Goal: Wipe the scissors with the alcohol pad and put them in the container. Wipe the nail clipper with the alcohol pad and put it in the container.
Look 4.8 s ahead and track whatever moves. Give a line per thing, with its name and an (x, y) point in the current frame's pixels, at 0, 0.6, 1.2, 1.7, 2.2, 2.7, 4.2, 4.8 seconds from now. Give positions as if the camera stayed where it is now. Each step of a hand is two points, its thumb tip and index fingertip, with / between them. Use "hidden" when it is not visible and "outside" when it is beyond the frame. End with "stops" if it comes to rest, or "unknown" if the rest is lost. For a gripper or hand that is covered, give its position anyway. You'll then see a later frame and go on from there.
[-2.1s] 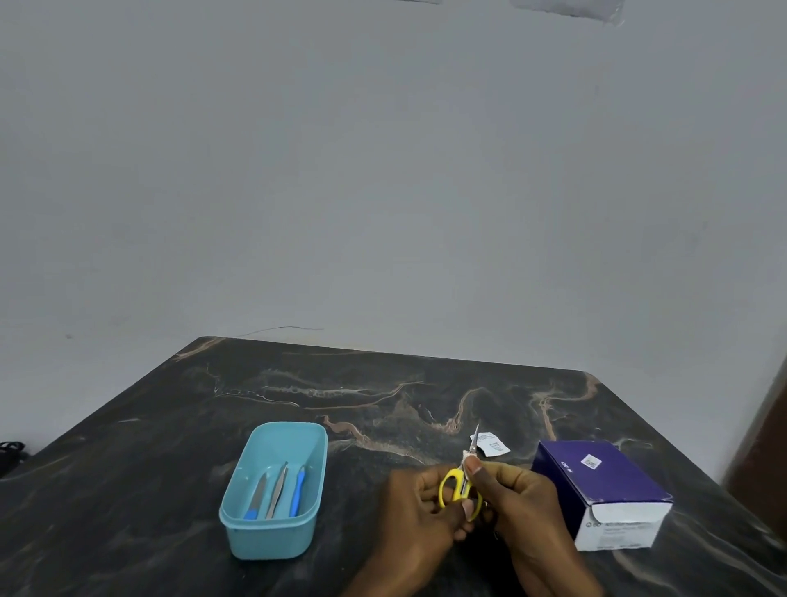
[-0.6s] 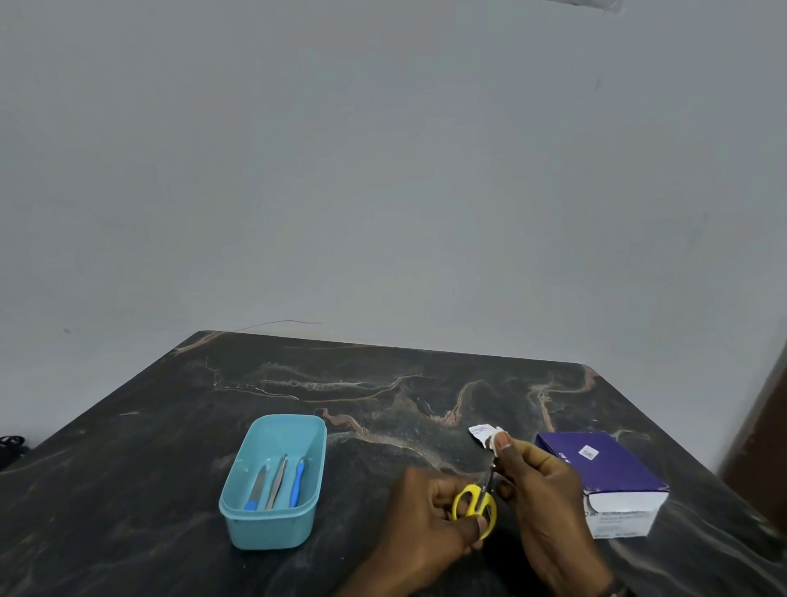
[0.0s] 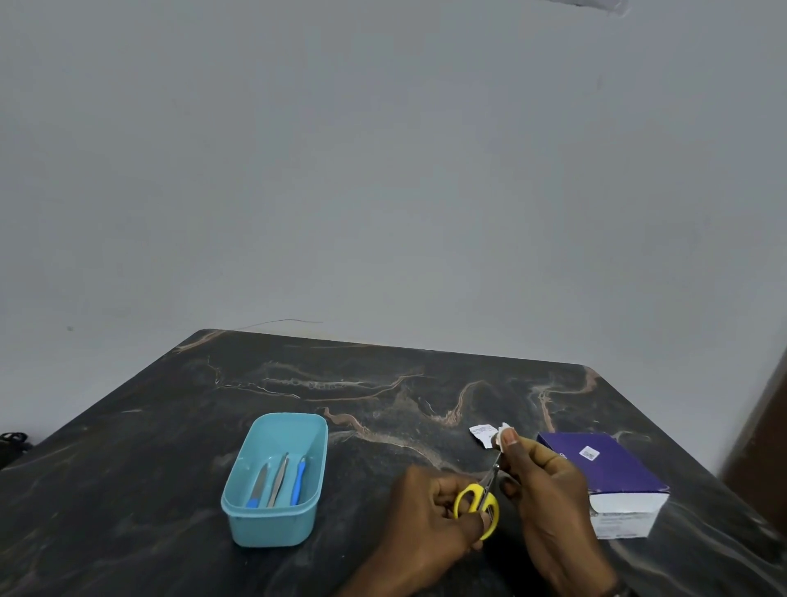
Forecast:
yellow-handled scissors: (484, 492) (487, 493) (299, 422) (294, 487) (284, 492) stops
white alcohol pad: (504, 434) (529, 423) (503, 429) (499, 431) (516, 428) (521, 426) (440, 486) (437, 505)
silver nail clipper: hidden hidden (496, 509) (496, 509) (496, 509) hidden (446, 450) (435, 466)
left hand: (488, 514)/(495, 494) (492, 504)/(487, 507) (291, 407)/(286, 431) (295, 464)/(272, 461) (416, 428)/(414, 425) (511, 471)/(499, 478) (445, 450)/(440, 436) (437, 448)/(443, 443)
right hand: (501, 431)/(489, 439) (527, 420)/(514, 428) (504, 425)/(495, 429) (502, 427)/(491, 434) (521, 421)/(502, 436) (527, 422)/(508, 432) (446, 462)/(431, 484) (439, 468)/(429, 502)

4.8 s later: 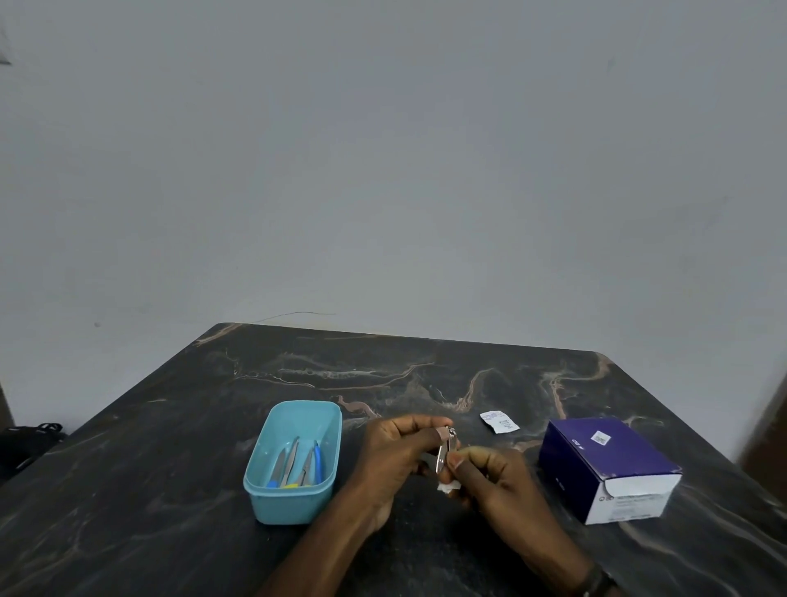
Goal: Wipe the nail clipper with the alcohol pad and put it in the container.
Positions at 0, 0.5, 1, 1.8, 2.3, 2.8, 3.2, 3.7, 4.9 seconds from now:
white alcohol pad: (448, 486) hidden hidden (475, 437) stops
silver nail clipper: (445, 449) (463, 476) (464, 455) (463, 442) (468, 450) (466, 457) stops
left hand: (447, 432)/(453, 427) (462, 465)/(467, 466) (466, 459)/(468, 446) (466, 454)/(464, 439) (469, 464)/(468, 449) (469, 466)/(464, 456) (471, 460)/(469, 465) stops
right hand: (449, 451)/(440, 483) (476, 433)/(470, 464) (481, 435)/(478, 433) (476, 441)/(463, 440) (473, 439)/(459, 443) (468, 445)/(456, 454) (466, 442)/(458, 451) stops

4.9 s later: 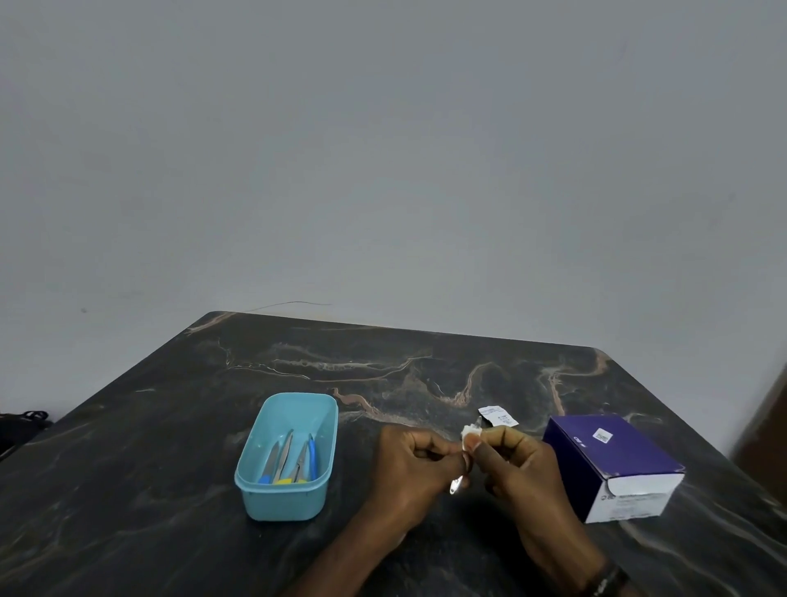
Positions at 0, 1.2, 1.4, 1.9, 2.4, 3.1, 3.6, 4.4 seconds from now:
silver nail clipper: (465, 458) (439, 417) (441, 414) (463, 428) (465, 431) (467, 435) (467, 435) (484, 461)
left hand: (472, 454)/(466, 463) (445, 423)/(436, 406) (459, 430)/(450, 413) (467, 443)/(463, 413) (466, 457)/(470, 420) (464, 463)/(469, 413) (463, 465)/(467, 408) (479, 479)/(483, 417)
right hand: (466, 433)/(464, 451) (462, 443)/(452, 456) (456, 444)/(448, 455) (476, 434)/(464, 435) (472, 438)/(459, 440) (466, 441)/(454, 454) (464, 441)/(453, 455) (480, 430)/(469, 441)

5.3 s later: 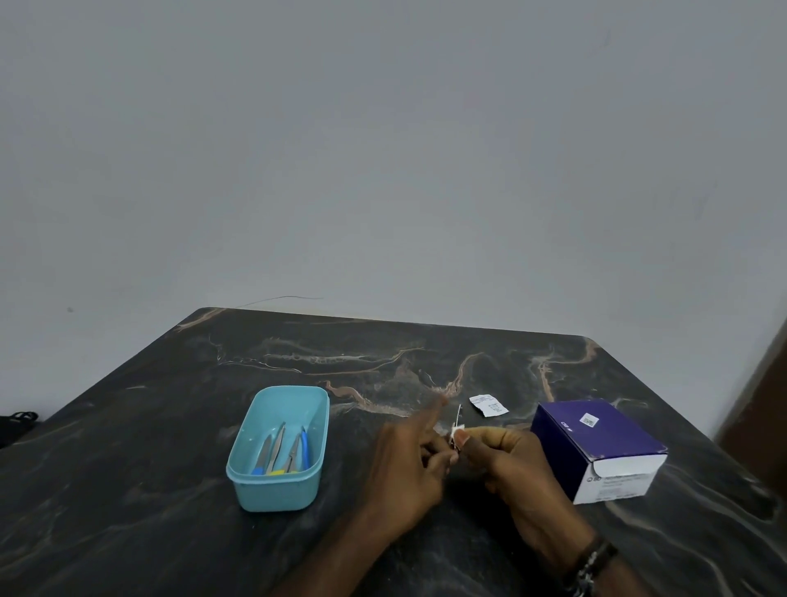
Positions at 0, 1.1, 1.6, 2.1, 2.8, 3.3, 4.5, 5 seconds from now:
white alcohol pad: (456, 433) (484, 415) (470, 420) (476, 414) (476, 425) (454, 438) (433, 443) (445, 432)
silver nail clipper: (455, 427) (473, 429) (461, 412) (459, 420) (457, 421) (440, 421) (424, 414) (430, 412)
left hand: (453, 453)/(453, 383) (470, 446)/(460, 386) (456, 430)/(447, 394) (447, 434)/(458, 421) (435, 421)/(447, 410) (432, 416)/(436, 407) (425, 399)/(428, 396) (430, 399)/(446, 403)
right hand: (455, 432)/(445, 448) (483, 411)/(474, 432) (469, 419)/(459, 436) (477, 415)/(465, 426) (475, 422)/(463, 431) (457, 432)/(451, 448) (432, 441)/(422, 456) (442, 433)/(434, 436)

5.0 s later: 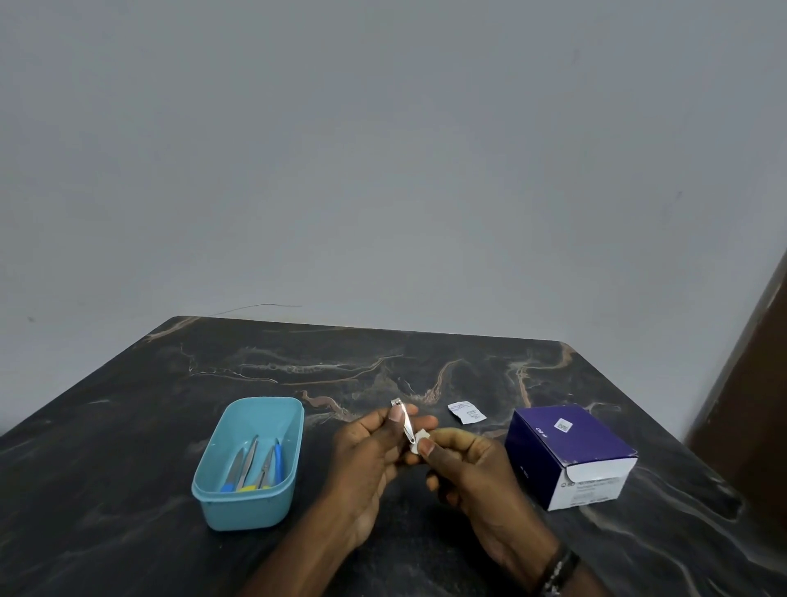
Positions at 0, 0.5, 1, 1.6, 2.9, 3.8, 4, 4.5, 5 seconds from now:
white alcohol pad: (419, 441) (420, 440) (417, 454) (416, 452) (421, 450) (415, 453) (420, 450) (445, 425) (437, 430)
silver nail clipper: (405, 421) (410, 426) (415, 429) (416, 460) (421, 466) (419, 439) (421, 440) (401, 433) (424, 441)
left hand: (405, 408)/(421, 412) (415, 415)/(433, 422) (425, 427)/(439, 427) (419, 421)/(435, 430) (423, 425)/(439, 435) (421, 418)/(435, 430) (426, 420)/(439, 438) (402, 417)/(414, 422) (422, 448)/(429, 414)
right hand: (417, 443)/(409, 445) (425, 442)/(410, 445) (412, 448)/(404, 467) (411, 451)/(402, 474) (416, 447)/(407, 470) (410, 450)/(404, 473) (415, 443)/(409, 469) (447, 429)/(436, 428) (437, 429)/(426, 434)

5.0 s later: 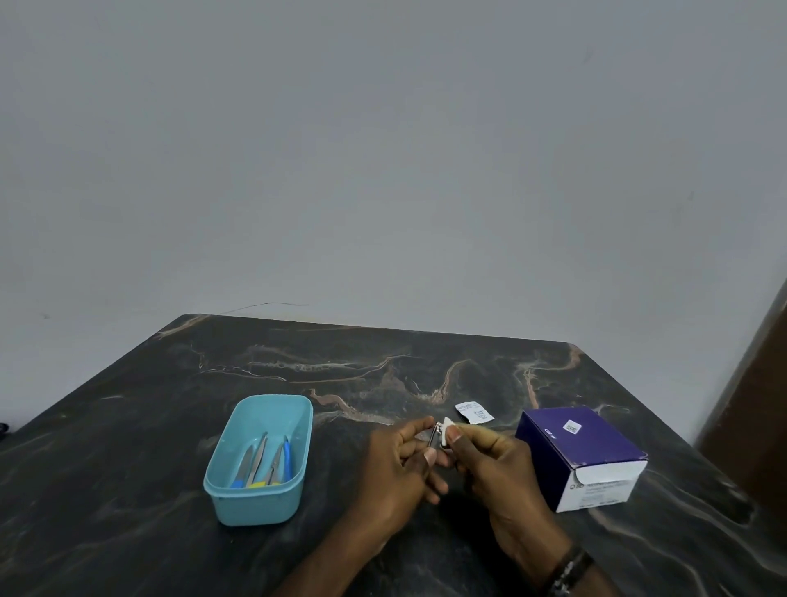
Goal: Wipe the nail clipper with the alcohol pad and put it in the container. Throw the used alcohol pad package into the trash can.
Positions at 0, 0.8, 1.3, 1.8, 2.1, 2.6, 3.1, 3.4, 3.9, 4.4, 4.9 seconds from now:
white alcohol pad: (446, 430) (443, 431) (441, 430) (439, 431) (435, 432) (458, 421) (450, 429) (453, 428) (467, 418) (458, 421) (453, 428)
silver nail clipper: (433, 441) (433, 440) (433, 446) (431, 445) (428, 442) (436, 430) (441, 432) (443, 435) (459, 447) (300, 383) (294, 429)
left hand: (431, 447)/(438, 414) (436, 454)/(441, 445) (440, 455)/(431, 452) (447, 445)/(425, 461) (441, 445)/(420, 457) (438, 438)/(440, 452) (436, 438)/(447, 459) (438, 442)/(448, 463) (454, 453)/(456, 477) (303, 386)/(282, 392) (317, 406)/(305, 401)
right hand: (446, 429)/(435, 434) (445, 432)/(435, 437) (444, 432)/(435, 439) (439, 436)/(430, 437) (434, 439)/(429, 443) (457, 422)/(448, 431) (449, 428)/(439, 434) (451, 428)/(441, 430) (463, 419)/(454, 417) (459, 422)/(449, 425) (456, 425)/(459, 420)

